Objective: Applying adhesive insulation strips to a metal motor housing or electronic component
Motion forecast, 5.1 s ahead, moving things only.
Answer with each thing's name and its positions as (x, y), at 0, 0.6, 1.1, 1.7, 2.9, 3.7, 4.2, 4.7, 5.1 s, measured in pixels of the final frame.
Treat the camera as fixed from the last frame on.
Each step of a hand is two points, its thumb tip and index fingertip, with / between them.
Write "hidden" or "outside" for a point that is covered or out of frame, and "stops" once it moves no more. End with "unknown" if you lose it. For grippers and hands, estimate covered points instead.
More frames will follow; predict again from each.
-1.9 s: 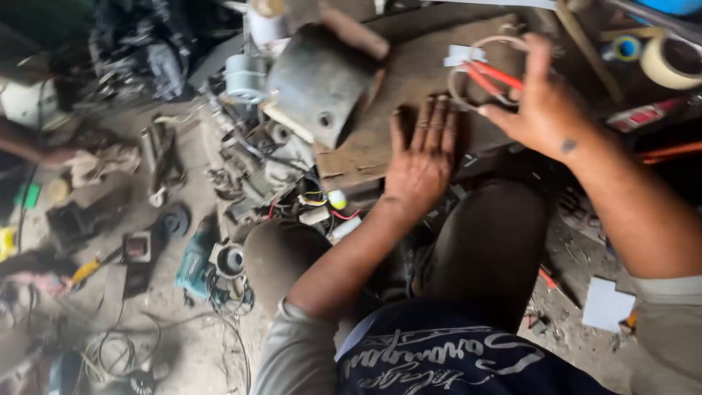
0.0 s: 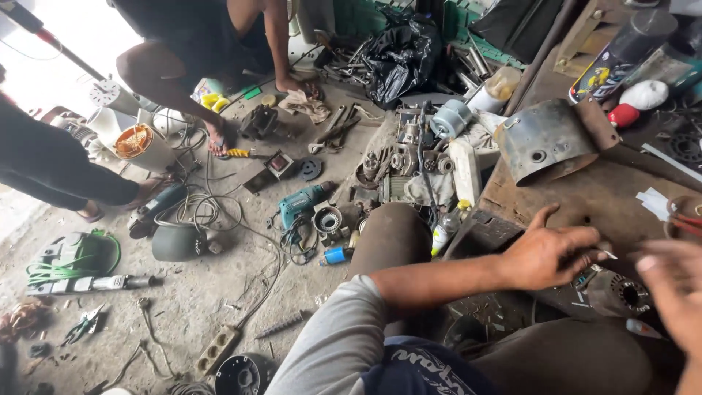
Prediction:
small white insulation strip: (607, 253) (545, 238) (540, 224) hidden hidden hidden hidden hidden hidden
small white insulation strip: hidden hidden hidden hidden hidden hidden hidden (591, 252) (529, 246)
left hand: (589, 255)/(605, 248) (538, 242)/(537, 235) (529, 220)/(536, 215) (541, 120)/(538, 114) (530, 125)/(529, 122) (529, 120)/(526, 116) (451, 157)/(445, 144) (441, 186)/(440, 177) (518, 245)/(518, 236)
right hand: (628, 273)/(632, 255) (547, 251)/(550, 244) (547, 231)/(548, 219) (540, 170)/(542, 169) (537, 174)/(540, 167) (649, 218)/(663, 203) (625, 210)/(656, 194) (586, 257)/(594, 254) (525, 260)/(534, 247)

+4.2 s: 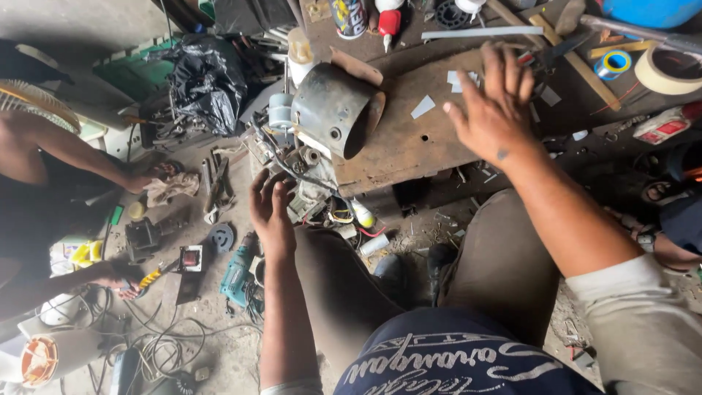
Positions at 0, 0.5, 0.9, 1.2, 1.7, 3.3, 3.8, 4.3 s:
small white insulation strip: hidden (445, 165) (393, 207) (386, 224) (375, 238) (399, 251) (400, 220) (395, 248)
left hand: (278, 183)/(269, 169) (296, 208)/(291, 199) (379, 221)/(376, 210) (377, 238)/(377, 233) (363, 247)/(364, 243) (386, 262)/(388, 253) (376, 262)/(378, 247) (389, 251)/(389, 240)
right hand: (444, 107)/(456, 73) (445, 171)/(447, 166) (404, 215)/(401, 199) (400, 225)/(397, 219) (386, 234)/(382, 222) (409, 234)/(408, 232) (413, 212)/(416, 203) unknown

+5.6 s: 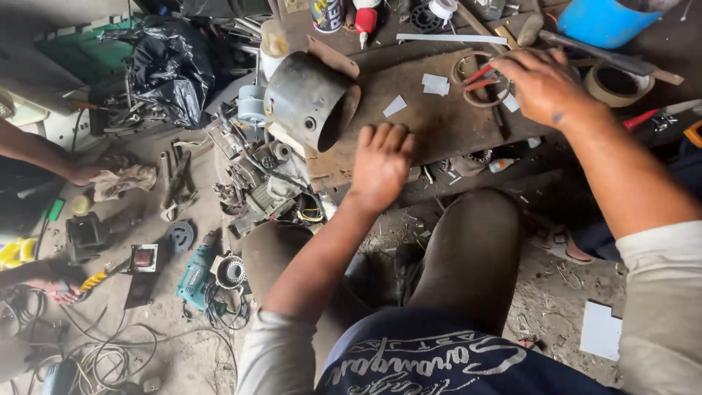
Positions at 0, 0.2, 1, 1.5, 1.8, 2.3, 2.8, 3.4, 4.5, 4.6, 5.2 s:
red-handled metal shears: (496, 77) (491, 74) (472, 102) (478, 123) (472, 120) (468, 103) (478, 96) (473, 108) (461, 96) stops
small white insulation strip: hidden hidden hidden (434, 120) (432, 118) (431, 124) (432, 123) (432, 122) (399, 199) (386, 203) (351, 175)
left hand: (404, 149)/(411, 143) (430, 159)/(428, 140) (447, 163)/(441, 122) (434, 157)/(427, 125) (430, 157)/(425, 124) (419, 151)/(429, 123) (438, 127)/(444, 121) (449, 166)/(430, 125) (395, 199)/(397, 196) (385, 206)/(384, 197) (346, 177)/(343, 169)
right hand: (523, 87)/(492, 59) (507, 79)/(494, 60) (454, 123)/(476, 63) (458, 140)/(488, 96) (452, 139)/(483, 94) (451, 119)/(481, 50) (460, 114)/(490, 57) (456, 130)/(483, 68) (407, 214)/(400, 194) (392, 212)/(388, 202) (361, 173)/(353, 168)

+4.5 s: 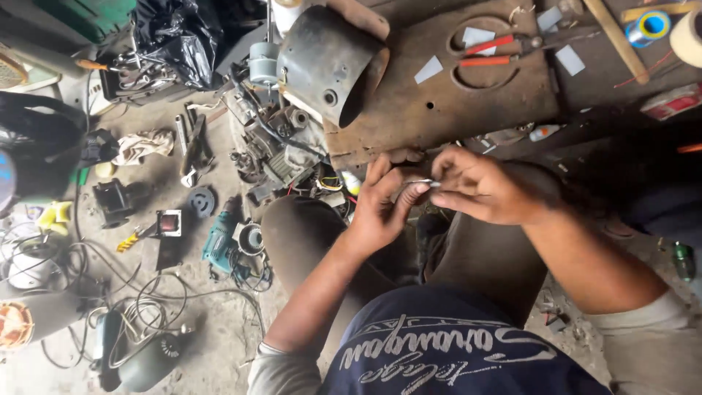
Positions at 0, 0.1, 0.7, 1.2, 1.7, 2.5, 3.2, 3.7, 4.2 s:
red-handled metal shears: (509, 50) (509, 50) (509, 50) (509, 50) (509, 50) (509, 50) (511, 44) outside outside
small white insulation strip: (429, 183) (414, 188) (375, 156) hidden hidden hidden hidden hidden hidden
small white insulation strip: hidden hidden hidden hidden hidden hidden hidden (475, 83) (411, 203)
left hand: (425, 186)/(427, 181) (414, 193)/(412, 182) (370, 159)/(366, 149) (283, 58)/(285, 43) (297, 47)/(314, 48) (304, 38)/(295, 47) (309, 20)/(323, 38) (291, 158)/(285, 146) (405, 210)/(403, 205)
right hand: (437, 199)/(429, 176) (420, 196)/(416, 185) (386, 152)/(378, 148) (357, 86)/(354, 83) (367, 91)/(359, 74) (363, 85)/(360, 80) (561, 54)/(556, 24) (471, 134)/(484, 91) (414, 211)/(410, 195)

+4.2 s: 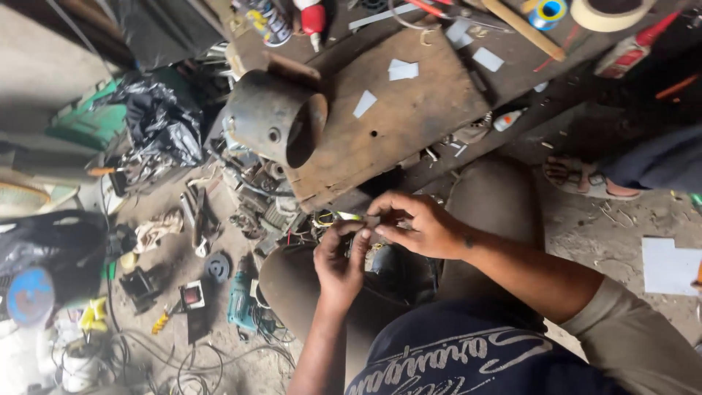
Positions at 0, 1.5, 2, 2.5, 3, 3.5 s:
small white insulation strip: (372, 222) (366, 238) (366, 236) (367, 232) (368, 239) (367, 182)
left hand: (367, 230)/(364, 225) (361, 242)/(360, 240) (356, 235)/(356, 233) (366, 238)/(364, 234) (360, 237)/(361, 237) (369, 185)/(365, 182)
right hand: (378, 228)/(370, 214) (373, 239)/(371, 232) (371, 244)/(372, 237) (367, 233)/(367, 232) (370, 231)/(367, 227) (409, 128)/(403, 125)

